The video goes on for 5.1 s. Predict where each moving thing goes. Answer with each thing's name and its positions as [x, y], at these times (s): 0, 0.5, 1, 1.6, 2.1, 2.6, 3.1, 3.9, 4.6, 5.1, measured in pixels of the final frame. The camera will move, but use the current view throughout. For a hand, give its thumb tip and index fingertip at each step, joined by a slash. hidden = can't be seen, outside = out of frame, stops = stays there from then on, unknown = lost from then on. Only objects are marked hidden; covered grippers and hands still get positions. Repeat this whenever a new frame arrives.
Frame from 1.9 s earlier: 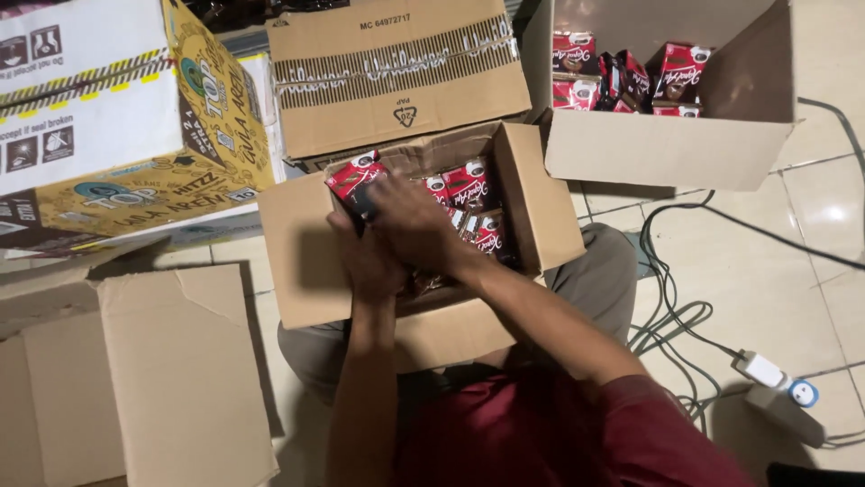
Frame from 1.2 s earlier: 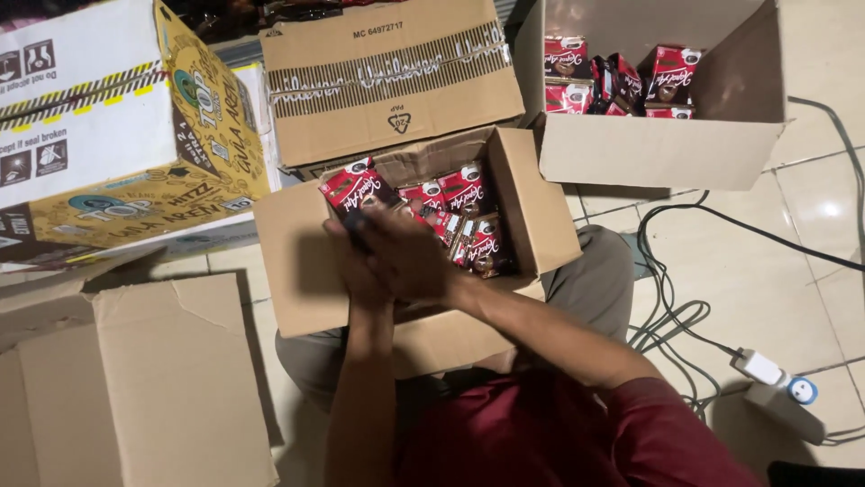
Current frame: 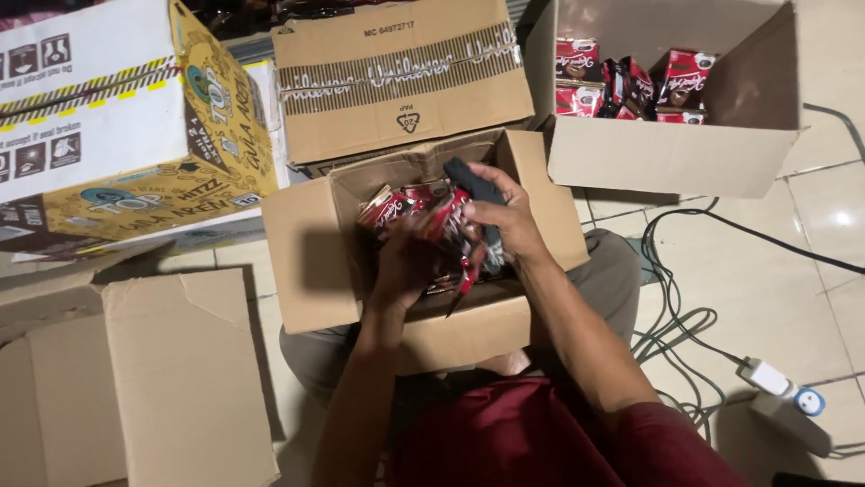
strip of red and black coffee sachets: [426, 223] [411, 218] [390, 217] [385, 196] [376, 199] [384, 218] [402, 213] [418, 219] [400, 205] [387, 210]
dark grey wiping cloth: [477, 196] [456, 182] [408, 177] [376, 217] [377, 207] [425, 202] [454, 201] [457, 199] [472, 201] [452, 194]
left hand: [423, 214]/[444, 213] [434, 213]/[450, 216] [392, 204]/[413, 213] [345, 210]/[373, 208] [350, 215]/[371, 217] [344, 201]/[375, 192] [364, 204]/[392, 195] [388, 209]/[388, 215] [385, 189]/[392, 208] [377, 219]/[379, 208]
right hand: [454, 215]/[468, 167] [435, 204]/[448, 167] [402, 208]/[396, 175] [383, 252]/[375, 212] [381, 252]/[376, 214] [400, 231]/[427, 189] [440, 193]/[448, 186] [434, 209]/[450, 180] [485, 182]/[472, 173] [444, 219]/[448, 177]

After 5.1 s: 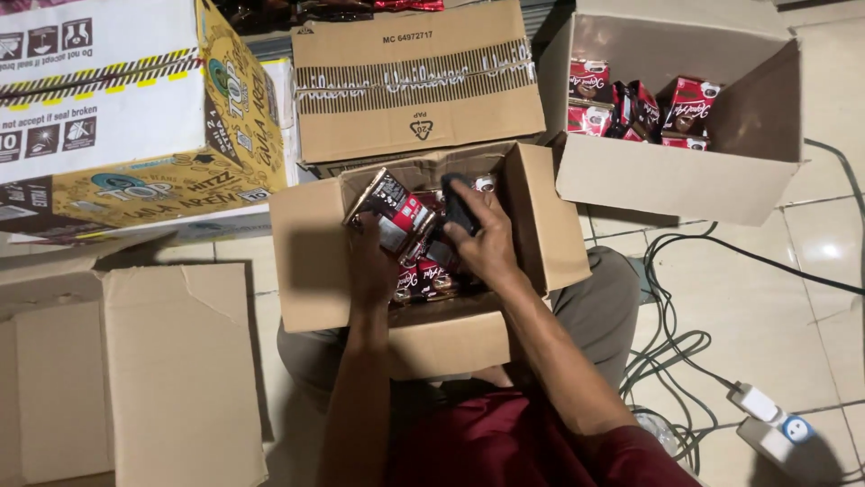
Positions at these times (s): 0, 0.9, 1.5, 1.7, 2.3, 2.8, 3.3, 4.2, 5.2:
strip of red and black coffee sachets: [393, 215] [378, 215] [374, 202] [395, 226] [391, 242] [413, 238] [391, 219] [388, 210] [403, 236]
dark grey wiping cloth: [458, 203] [391, 193] [396, 192] [405, 175] [386, 196] [438, 174] [401, 174] [400, 199] [407, 180]
left hand: [383, 224]/[385, 213] [384, 199]/[383, 193] [375, 195]/[371, 177] [375, 185]/[374, 189] [344, 199]/[375, 207] [390, 210]/[377, 204] [374, 194]/[398, 200] [352, 197]/[377, 190] [364, 200]/[388, 207]
right hand: [449, 228]/[456, 186] [388, 236]/[395, 198] [391, 235]/[401, 206] [407, 211]/[409, 180] [395, 233]/[397, 191] [426, 183]/[437, 154] [401, 195]/[407, 167] [403, 229]/[408, 203] [410, 198]/[408, 174]

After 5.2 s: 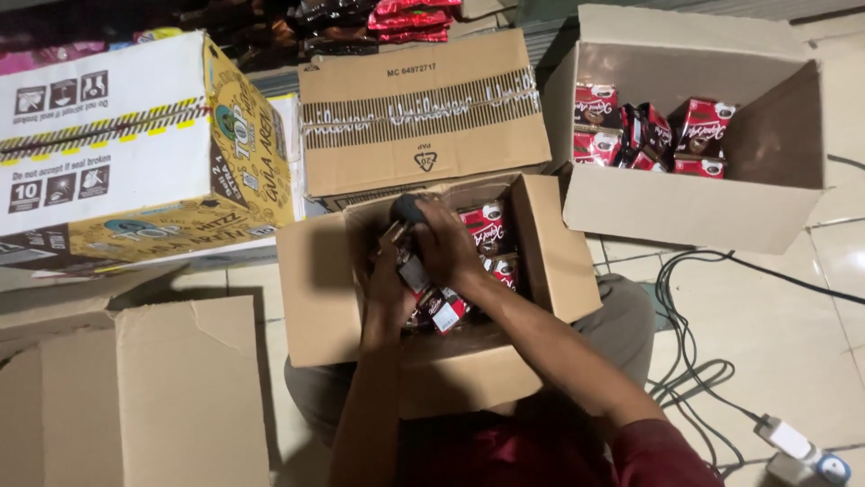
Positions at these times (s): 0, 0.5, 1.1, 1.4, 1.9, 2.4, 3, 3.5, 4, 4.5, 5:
strip of red and black coffee sachets: [408, 264] [388, 247] [413, 215] [371, 210] [371, 224] [370, 219] [362, 210] [381, 228] [420, 247] [424, 251] [410, 249]
dark grey wiping cloth: [409, 211] [402, 214] [454, 200] [390, 247] [411, 232] [398, 228] [383, 237] [439, 231] [468, 232] [473, 221] [430, 223]
left hand: [368, 230]/[393, 235] [384, 227]/[385, 219] [428, 231]/[438, 238] [354, 222]/[385, 227] [367, 230]/[367, 224] [341, 225]/[387, 217] [356, 236]/[378, 228] [379, 224]/[386, 219] [497, 305]/[481, 286] [477, 272]/[477, 280] [389, 232]/[414, 230]
right hand: [413, 229]/[411, 204] [396, 245]/[395, 211] [434, 214]/[450, 183] [398, 276]/[389, 241] [413, 258]/[413, 218] [399, 259]/[394, 222] [399, 265]/[384, 234] [426, 249]/[430, 212] [456, 246]/[463, 218] [455, 240]/[468, 205] [425, 249]/[428, 215]

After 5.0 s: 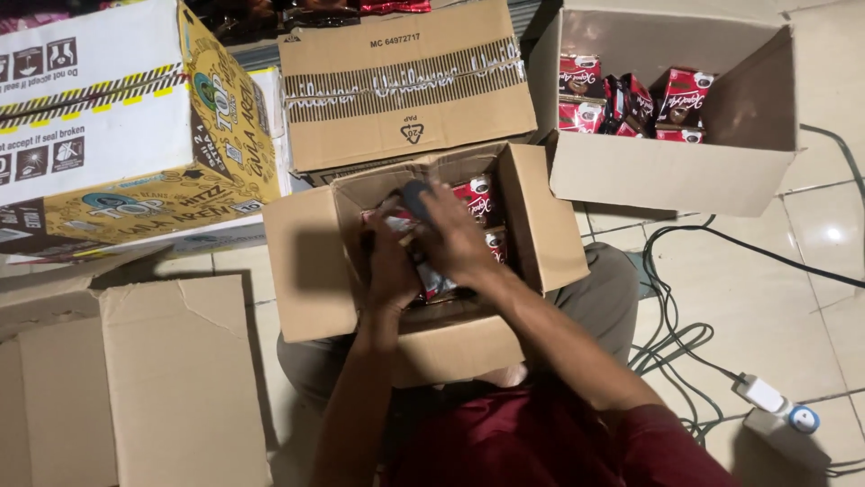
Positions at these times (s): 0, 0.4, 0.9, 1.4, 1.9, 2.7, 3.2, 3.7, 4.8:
strip of red and black coffee sachets: [397, 230] [381, 231] [387, 210] [375, 217] [389, 230] [383, 203] [403, 229] [433, 238] [389, 225]
dark grey wiping cloth: [418, 202] [377, 204] [370, 236] [372, 213] [413, 205] [394, 221] [441, 214] [480, 192] [387, 234]
left hand: [376, 213]/[401, 211] [323, 211]/[375, 204] [322, 221]/[362, 218] [371, 207]/[381, 219] [364, 203]/[382, 202] [338, 206]/[378, 216] [380, 194]/[410, 212] [477, 261]/[477, 255] [356, 214]/[378, 215]
right hand: [414, 228]/[416, 193] [388, 237]/[384, 195] [392, 274]/[377, 243] [382, 249]/[374, 211] [415, 248]/[413, 199] [400, 260]/[400, 232] [428, 246]/[443, 206] [461, 212]/[485, 183] [401, 274]/[388, 238]

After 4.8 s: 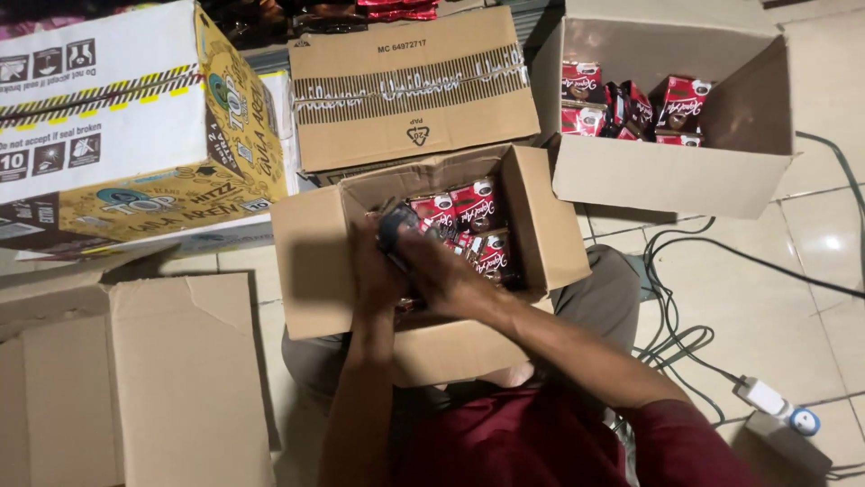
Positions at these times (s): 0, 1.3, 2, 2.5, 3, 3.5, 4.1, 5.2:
strip of red and black coffee sachets: [393, 225] [388, 242] [382, 247] [386, 251] [394, 242] [417, 211] [388, 223] [382, 219]
dark grey wiping cloth: [392, 231] [397, 212] [388, 217] [375, 210] [430, 235] [464, 202] [403, 198] [409, 190]
left hand: [361, 213]/[383, 214] [352, 218]/[385, 220] [308, 235]/[378, 208] [349, 221]/[383, 218] [350, 220]/[379, 217] [441, 236]/[443, 250] [370, 217]/[402, 209] [337, 222]/[378, 206]
right hand: [405, 271]/[393, 236] [399, 246]/[391, 213] [405, 257]/[394, 222] [384, 244]/[373, 217] [415, 264]/[410, 213] [437, 211]/[457, 175] [402, 247]/[395, 211] [405, 233]/[408, 191]

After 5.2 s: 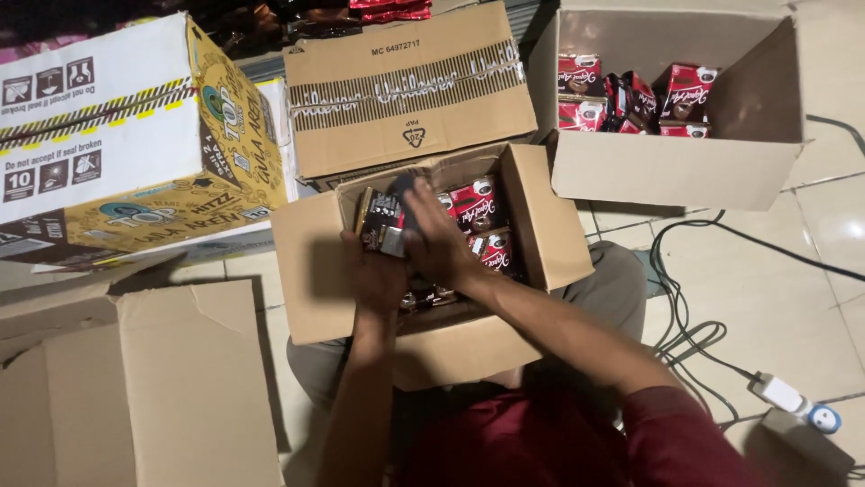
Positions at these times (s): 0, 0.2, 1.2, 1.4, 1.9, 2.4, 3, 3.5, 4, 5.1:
strip of red and black coffee sachets: [381, 223] [388, 228] [387, 241] [381, 227] [373, 242] [377, 245] [403, 234] [384, 225] [368, 226] [379, 221]
dark grey wiping cloth: [407, 193] [414, 193] [406, 237] [400, 231] [381, 215] [373, 215] [444, 215] [419, 214] [386, 210] [400, 197]
left hand: [337, 228]/[377, 211] [335, 222]/[376, 214] [366, 221]/[402, 224] [357, 220]/[385, 236] [303, 244]/[366, 206] [378, 228]/[396, 225] [387, 231]/[395, 223] [382, 219]/[389, 214] [363, 221]/[381, 218] [345, 208]/[373, 198]
right hand: [405, 236]/[407, 194] [409, 229]/[415, 189] [389, 230]/[393, 229] [383, 253]/[376, 240] [402, 260]/[387, 241] [388, 227]/[385, 226] [424, 233]/[425, 199] [420, 229]/[418, 197] [392, 251]/[381, 217] [407, 224]/[400, 193]

